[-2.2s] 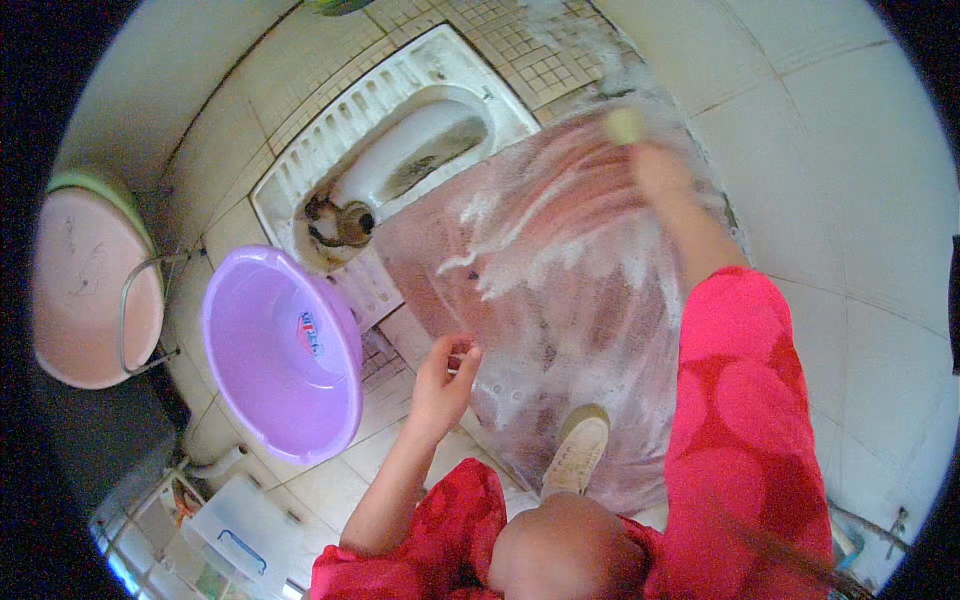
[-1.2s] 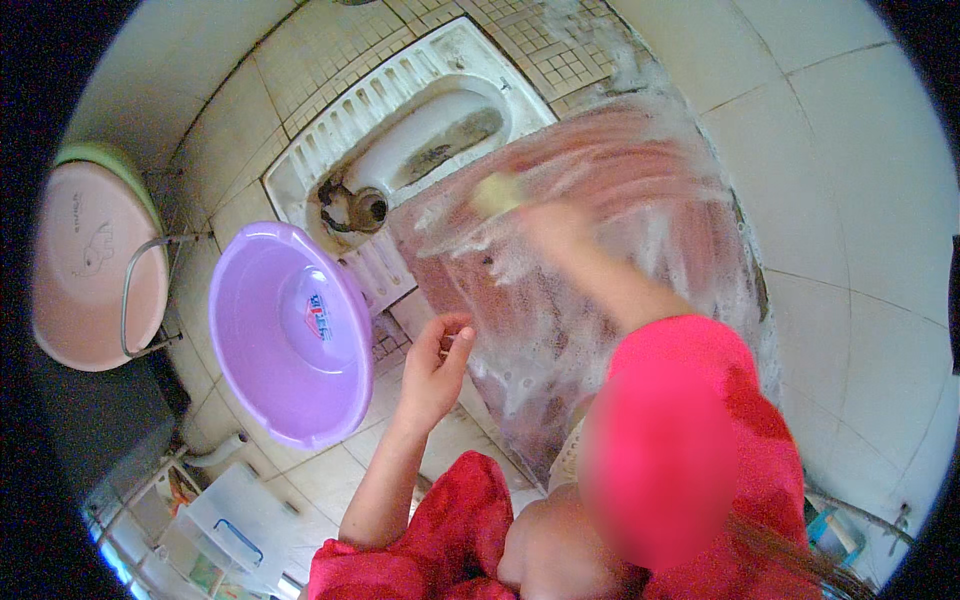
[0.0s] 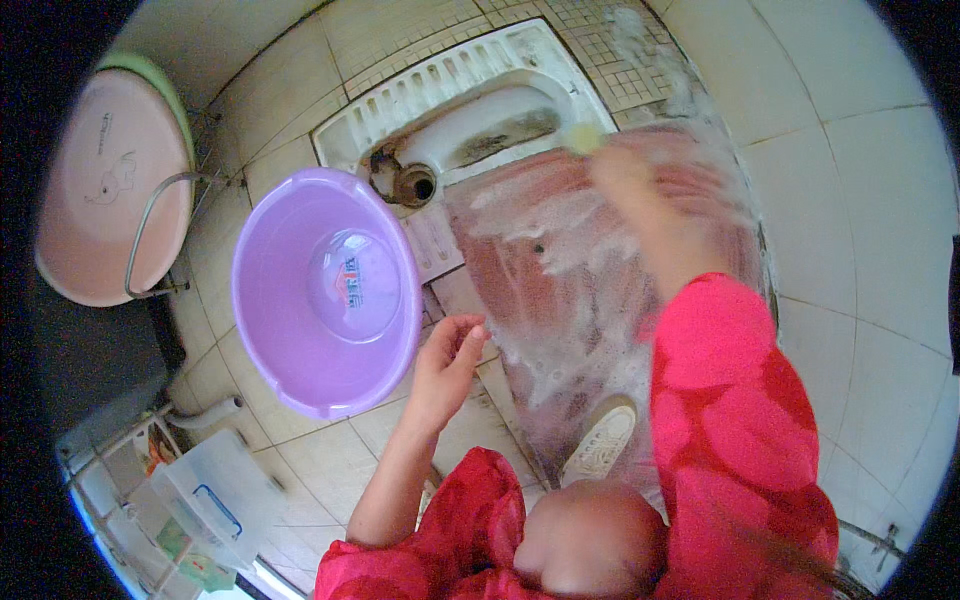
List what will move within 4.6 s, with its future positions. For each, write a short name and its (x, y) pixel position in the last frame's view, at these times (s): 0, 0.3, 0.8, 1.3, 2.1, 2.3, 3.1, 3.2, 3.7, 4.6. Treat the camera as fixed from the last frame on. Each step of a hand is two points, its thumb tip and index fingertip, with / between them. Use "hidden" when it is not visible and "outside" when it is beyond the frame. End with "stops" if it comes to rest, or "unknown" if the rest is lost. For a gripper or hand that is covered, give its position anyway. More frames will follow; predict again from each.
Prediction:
yellow-green scrub brush: (585, 141) (473, 177) (457, 223) (532, 237) (712, 244) (670, 263) (599, 321) (730, 280) (704, 280) (719, 248)
left hand: (481, 332)/(482, 323) (495, 333)/(496, 326) (488, 338)/(489, 329) (512, 343)/(509, 332) (440, 367)/(441, 355) (452, 358)/(454, 349) (501, 334)/(499, 323) (494, 336)/(491, 327) (504, 330)/(501, 321) (496, 341)/(496, 330)
right hand: (588, 168)/(591, 174) (501, 188)/(505, 189) (489, 240)/(494, 240) (556, 266)/(561, 269) (698, 270)/(697, 276) (660, 296)/(658, 301) (637, 340)/(637, 342) (717, 306)/(717, 310) (708, 313)/(709, 315) (729, 274)/(729, 283)

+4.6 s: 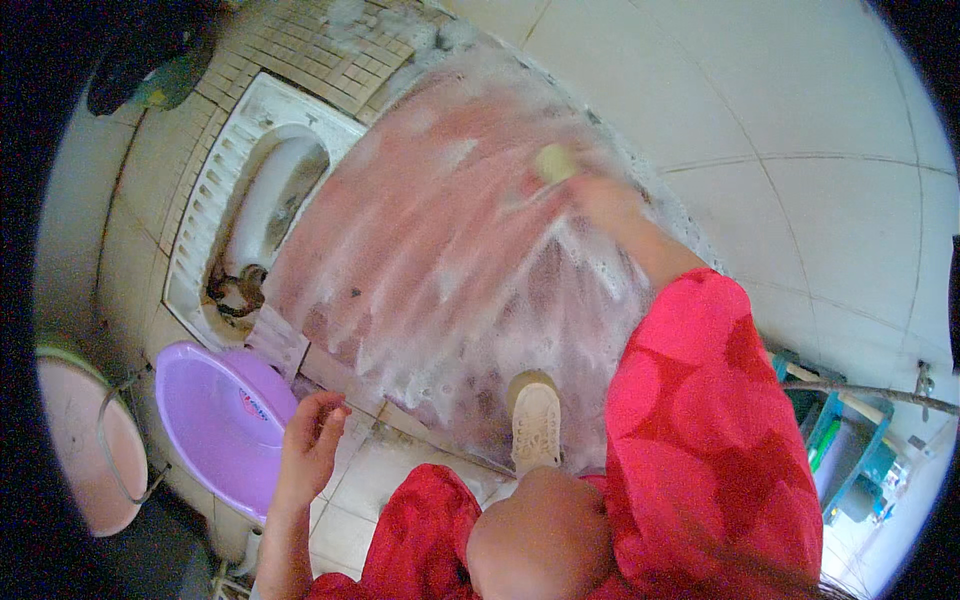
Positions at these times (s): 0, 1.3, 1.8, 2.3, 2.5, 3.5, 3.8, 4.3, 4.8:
yellow-green scrub brush: (557, 165) (556, 130) (396, 307) (559, 192) (403, 366) (368, 257) (376, 244) (501, 230) (488, 232)
purple plastic basin: (228, 426) (231, 440) (203, 429) stops
left hand: (337, 415)/(338, 401) (378, 416)/(359, 403) (338, 438)/(320, 424) (364, 420)/(351, 404) (387, 412)/(374, 390) (404, 493)/(396, 490) (342, 476)/(339, 464) (450, 512)/(456, 494) (380, 518)/(389, 515)
right hand: (581, 186)/(590, 193) (471, 279)/(482, 271) (417, 337)/(433, 328) (560, 228)/(563, 235) (435, 367)/(447, 359) (403, 269)/(389, 242) (430, 282)/(418, 258) (529, 273)/(524, 249) (517, 265)/(519, 250)

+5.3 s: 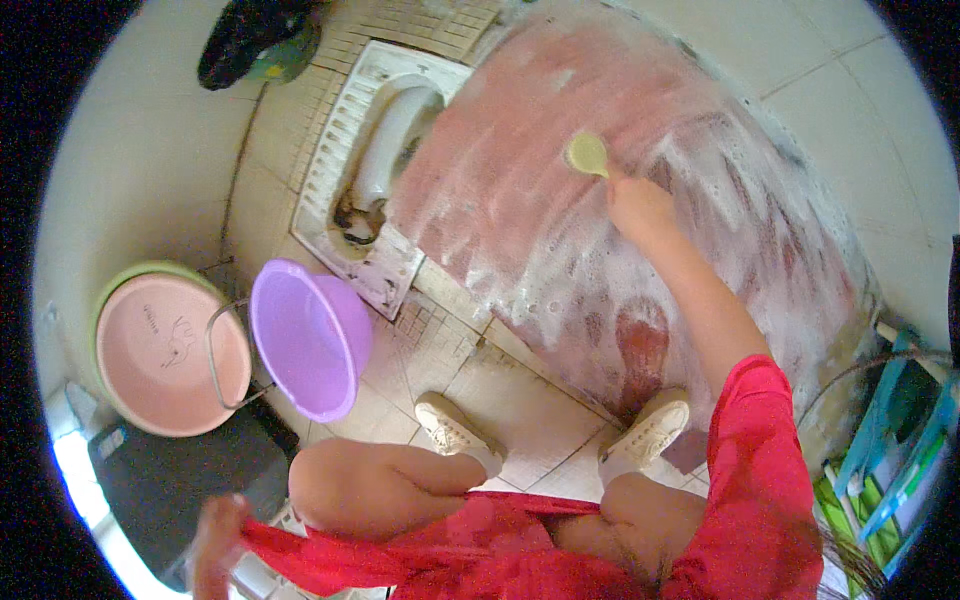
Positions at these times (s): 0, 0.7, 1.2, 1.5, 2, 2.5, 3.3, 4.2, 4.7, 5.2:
yellow-green scrub brush: (588, 154) (702, 177) (632, 226) (776, 185) (736, 152) (646, 176) (621, 181) (621, 176) (625, 179) (680, 224)
left hand: (242, 495)/(250, 513) (384, 320)/(397, 317) (394, 347)/(399, 343) (534, 338)/(527, 330) (534, 392)/(528, 383) (456, 489)/(460, 486) (470, 529)/(485, 511) (492, 474)/(490, 468) (504, 541)/(515, 530) (504, 344)/(501, 325)
right hand: (616, 188)/(617, 175) (711, 203)/(719, 192) (659, 281)/(659, 264) (761, 214)/(767, 213) (689, 213)/(690, 209) (670, 221)/(672, 193) (636, 220)/(637, 194) (635, 213)/(638, 189) (642, 220)/(644, 192) (692, 299)/(694, 280)

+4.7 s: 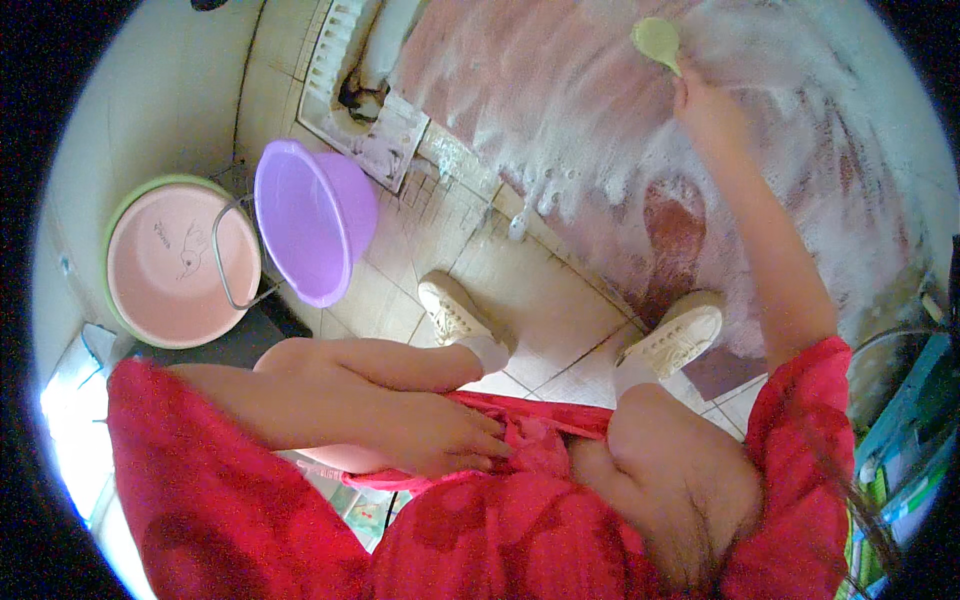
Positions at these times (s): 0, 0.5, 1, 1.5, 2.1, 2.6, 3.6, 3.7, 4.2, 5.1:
yellow-green scrub brush: (657, 42) (723, 101) (772, 57) (853, 104) (894, 222) (887, 149) (716, 25) (778, 60) (656, 85) (855, 178)
left hand: (491, 447)/(507, 435) (498, 197)/(498, 178) (511, 238)/(523, 217) (453, 202)/(452, 176) (412, 191)/(411, 162) (535, 141)/(536, 97) (553, 195)/(561, 171) (537, 192)/(543, 172) (539, 210)/(537, 202) (502, 210)/(503, 195)
right hand: (678, 88)/(681, 60) (735, 187)/(738, 168) (766, 116)/(769, 118) (821, 112)/(823, 118) (869, 202)/(867, 201) (854, 152)/(849, 155) (733, 94)/(733, 96) (774, 126)/(776, 130) (720, 156)/(727, 143) (819, 206)/(824, 201)

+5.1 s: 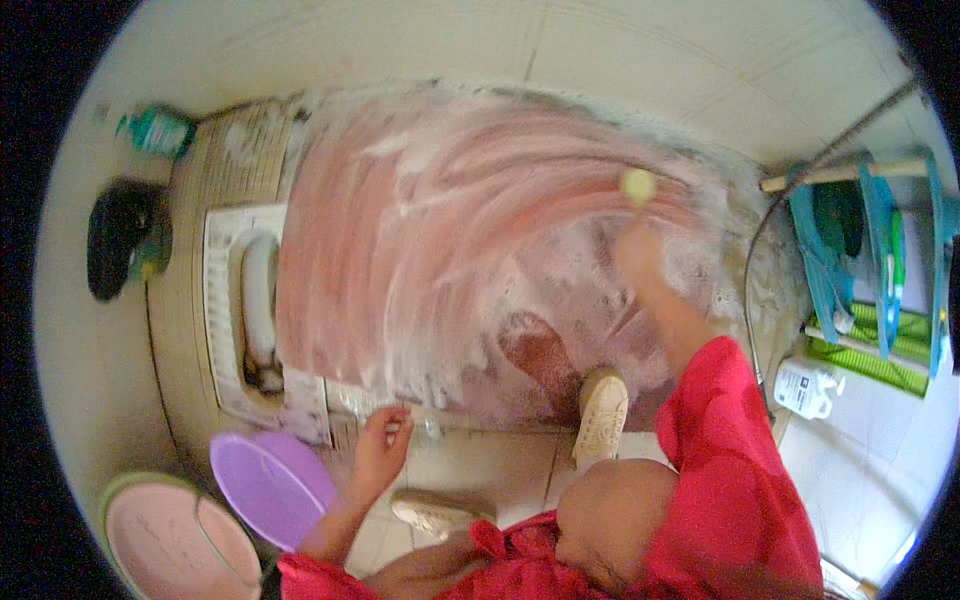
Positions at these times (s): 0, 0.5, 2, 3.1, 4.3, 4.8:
yellow-green scrub brush: (638, 189) (684, 219) (507, 345) (666, 267) (638, 313) (683, 363)
left hand: (410, 423)/(405, 412) (407, 424)/(402, 415) (593, 232)/(587, 216) (411, 404)/(409, 389) (500, 392)/(505, 377) (537, 374)/(539, 360)
right hand: (627, 237)/(630, 229) (643, 255)/(650, 244) (525, 373)/(515, 340) (643, 307)/(653, 298) (613, 357)/(633, 343) (651, 391)/(667, 380)

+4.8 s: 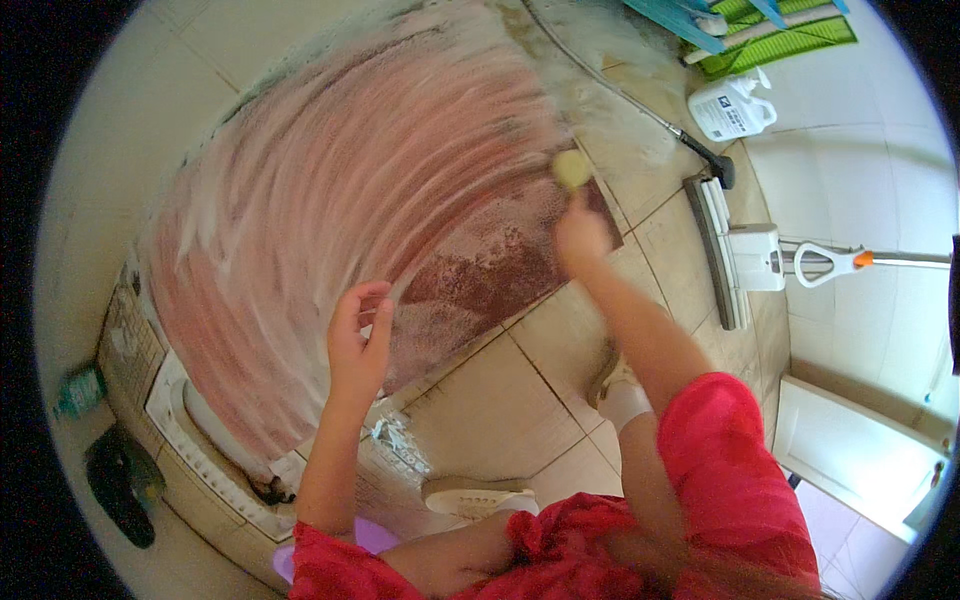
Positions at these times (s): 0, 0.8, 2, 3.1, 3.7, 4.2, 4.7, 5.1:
yellow-green scrub brush: (571, 171) (378, 262) (399, 341) (447, 334) (518, 244) (477, 325) (414, 210) (366, 378)
left hand: (386, 299)/(382, 285) (350, 316)/(346, 298) (411, 283)/(405, 265) (391, 291)/(385, 272) (312, 344)/(301, 324) (304, 399)/(287, 383) (278, 431)/(260, 418) (295, 401)/(276, 384)
right hand: (563, 222)/(572, 199) (449, 283)/(439, 266) (462, 357)/(445, 331) (509, 377)/(498, 343) (571, 274)/(559, 245) (522, 313)/(493, 303) (474, 241)/(455, 229) (405, 368)/(396, 358)

